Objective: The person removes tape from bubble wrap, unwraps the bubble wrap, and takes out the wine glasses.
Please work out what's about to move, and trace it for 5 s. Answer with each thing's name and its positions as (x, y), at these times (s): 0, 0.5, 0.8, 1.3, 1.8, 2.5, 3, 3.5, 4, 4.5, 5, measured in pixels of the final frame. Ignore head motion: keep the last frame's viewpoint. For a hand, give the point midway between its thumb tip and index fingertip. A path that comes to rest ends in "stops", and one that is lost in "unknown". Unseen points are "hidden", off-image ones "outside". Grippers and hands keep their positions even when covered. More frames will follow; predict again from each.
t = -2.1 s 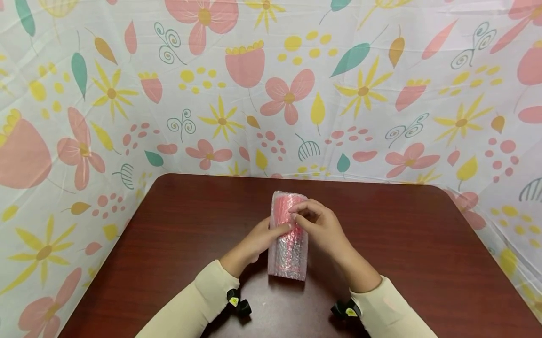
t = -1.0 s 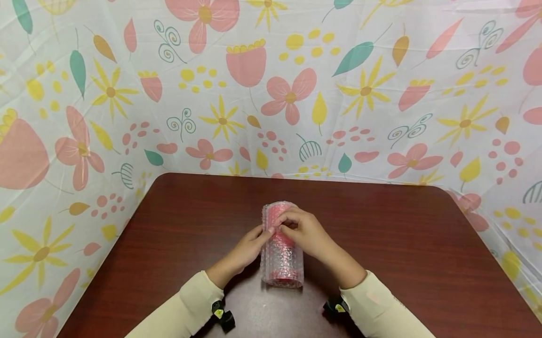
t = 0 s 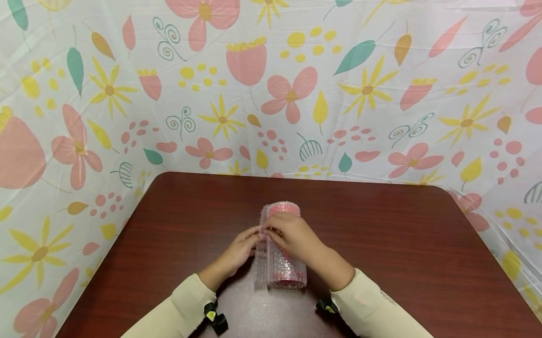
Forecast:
left hand: (275, 231) (266, 227) (262, 225) (273, 240) stops
right hand: (273, 231) (265, 240) (263, 240) (272, 236) (273, 235) (274, 231) (276, 231) (280, 230) (283, 229) stops

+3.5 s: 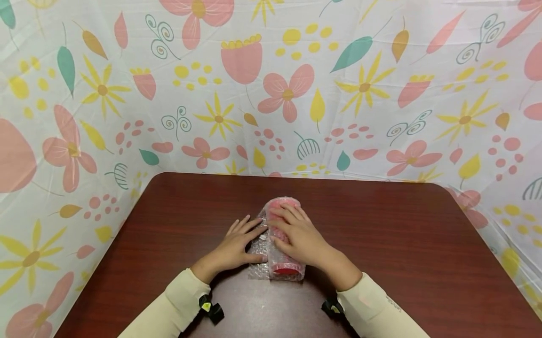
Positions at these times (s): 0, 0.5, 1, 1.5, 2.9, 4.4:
red plastic wine glass: (285, 235) (286, 235) (289, 235) (290, 234) (293, 235) (300, 236)
right hand: (278, 230) (281, 229) (282, 229) (283, 229) (289, 229) (293, 227)

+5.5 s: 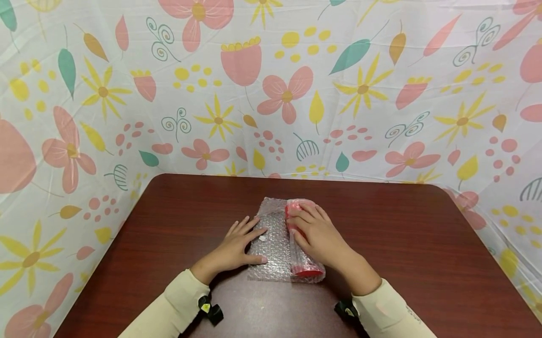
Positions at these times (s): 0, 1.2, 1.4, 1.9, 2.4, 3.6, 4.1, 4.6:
clear bubble wrap sheet: (285, 241) (287, 242) (287, 242) (288, 243) (290, 242) (292, 243) stops
red plastic wine glass: (304, 238) (309, 237) (309, 237) (310, 237) (312, 238) (315, 238) stops
right hand: (299, 228) (305, 228) (307, 228) (307, 227) (310, 226) (316, 226) stops

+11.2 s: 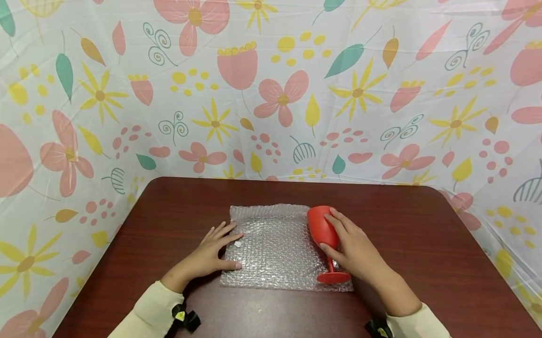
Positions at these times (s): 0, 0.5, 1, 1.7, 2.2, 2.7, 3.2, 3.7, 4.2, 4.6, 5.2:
red plastic wine glass: (327, 243) (330, 243) (334, 243) (333, 244) (333, 244) (332, 244) (336, 235) (338, 222) (345, 215) (353, 205) (366, 203)
right hand: (333, 231) (335, 233) (345, 235) (347, 248) (346, 264) (346, 265) (348, 257) (346, 246) (348, 236) (354, 225) (364, 220)

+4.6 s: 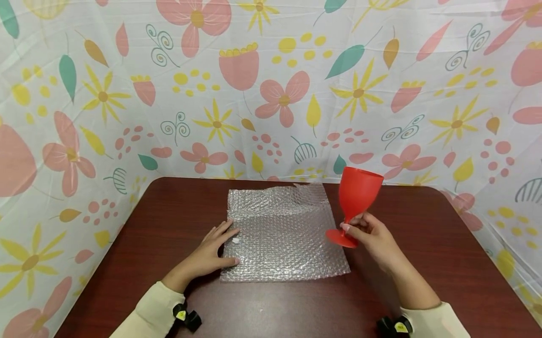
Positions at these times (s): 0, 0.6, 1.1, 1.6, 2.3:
red plastic wine glass: (354, 205) (367, 203) (371, 207) stops
right hand: (355, 225) (365, 220) stops

